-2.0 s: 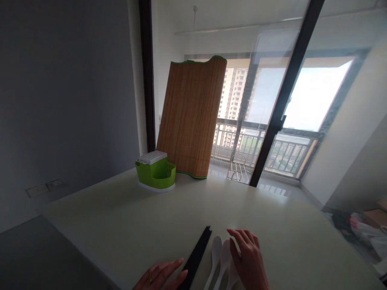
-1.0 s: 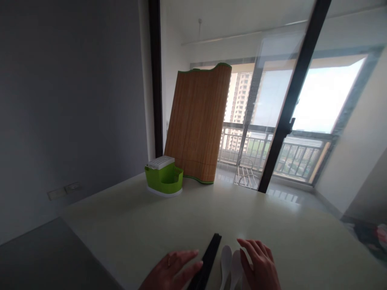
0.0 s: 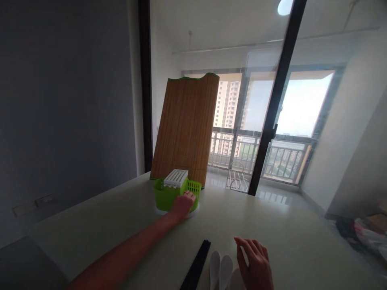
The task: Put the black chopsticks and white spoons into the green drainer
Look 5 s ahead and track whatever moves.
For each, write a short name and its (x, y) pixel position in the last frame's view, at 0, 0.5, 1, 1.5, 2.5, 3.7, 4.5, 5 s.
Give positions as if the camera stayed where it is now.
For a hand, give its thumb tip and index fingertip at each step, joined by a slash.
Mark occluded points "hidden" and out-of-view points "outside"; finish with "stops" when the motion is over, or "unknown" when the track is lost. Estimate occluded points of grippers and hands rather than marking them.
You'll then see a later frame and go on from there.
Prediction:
green utensil drainer: (177, 194) (231, 217) (239, 221) stops
pair of black chopsticks: (193, 267) (193, 267) (193, 267) (193, 267) (156, 253) (185, 217) (227, 196) (229, 196)
left hand: (191, 201)/(193, 203) (259, 236)/(255, 236) (233, 247)/(233, 247) (196, 259)/(193, 259) (188, 240)/(190, 242) (189, 206)/(189, 203) (230, 188)/(230, 184) (227, 194)/(227, 186)
right hand: (239, 248)/(235, 240) (261, 246)/(260, 237) (257, 248)/(256, 238) (234, 256)/(229, 251) (234, 257)/(230, 253) (249, 247)/(249, 239) stops

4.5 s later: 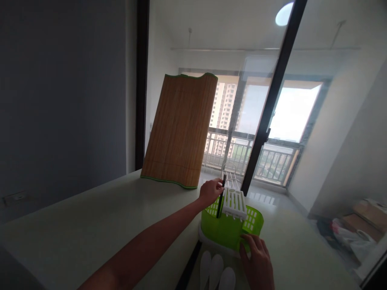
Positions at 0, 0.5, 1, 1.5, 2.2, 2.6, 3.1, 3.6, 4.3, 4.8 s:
pair of black chopsticks: (189, 267) (189, 267) (189, 267) (174, 278) (171, 234) (182, 229) (201, 179) (216, 195) (220, 196) (220, 196)
left hand: (224, 188)/(224, 185) (221, 194)/(221, 187) (190, 256)/(189, 257) (180, 261)/(184, 258) (180, 229)/(184, 229) (185, 217)/(186, 216) (201, 173)/(199, 169) (219, 187)/(219, 184) (214, 189)/(216, 183) (192, 266)/(191, 257)
right hand: (242, 245)/(241, 238) (242, 245)/(241, 237) (250, 244)/(251, 237) (237, 251)/(234, 245) (234, 253)/(230, 247) (233, 254)/(229, 248) (234, 253)/(230, 247) (236, 250)/(232, 245) (236, 250)/(232, 246) (233, 254)/(227, 250)

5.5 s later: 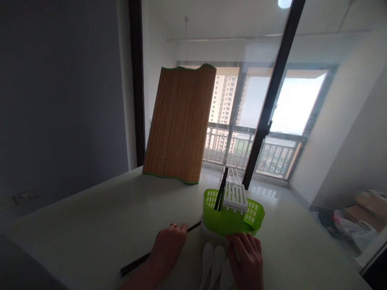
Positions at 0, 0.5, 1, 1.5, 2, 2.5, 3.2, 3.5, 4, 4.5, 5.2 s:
pair of black chopsticks: (162, 248) (187, 229) (191, 227) (194, 227) (197, 176) (217, 187) stops
white spoon: (207, 264) (207, 264) (207, 264) (207, 264) (207, 264) (207, 264) (207, 264) (207, 264) (207, 264) (206, 257) (217, 236)
left hand: (178, 233)/(183, 236) (191, 214)/(192, 207) (194, 218)/(197, 209) (198, 218)/(201, 209) (200, 174)/(201, 167) (220, 179)/(223, 174) (221, 183)/(222, 181) (205, 189)/(206, 185) (207, 237)/(209, 236) (206, 241)/(208, 241) (213, 228)/(217, 227)
right hand: (232, 244)/(228, 241) (232, 245)/(227, 241) (232, 245)/(227, 241) (232, 245)/(227, 241) (232, 245)/(227, 241) (234, 242)/(228, 240) (234, 242)/(228, 240) (233, 243)/(228, 241) (232, 244)/(227, 241) (231, 244)/(226, 242) (214, 249)/(216, 252)

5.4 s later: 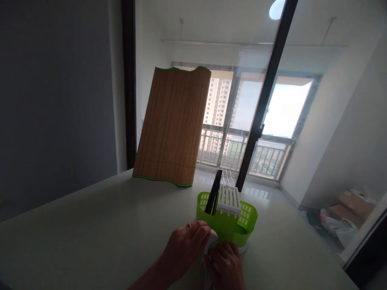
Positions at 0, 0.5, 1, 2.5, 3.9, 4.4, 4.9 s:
white spoon: (210, 244) (204, 196) stops
white spoon: (211, 270) (211, 270) (211, 270) (210, 269) (205, 249) (194, 184) (203, 195)
left hand: (206, 233)/(210, 234) (196, 189)/(196, 186) (206, 187)/(204, 189) (210, 255)/(212, 256) (199, 230)/(200, 230) (183, 175)/(181, 172) (205, 186)/(204, 188)
right hand: (207, 256)/(209, 260) (218, 251)/(215, 239) (219, 250)/(214, 240) (223, 248)/(218, 241) (222, 249)/(217, 242) stops

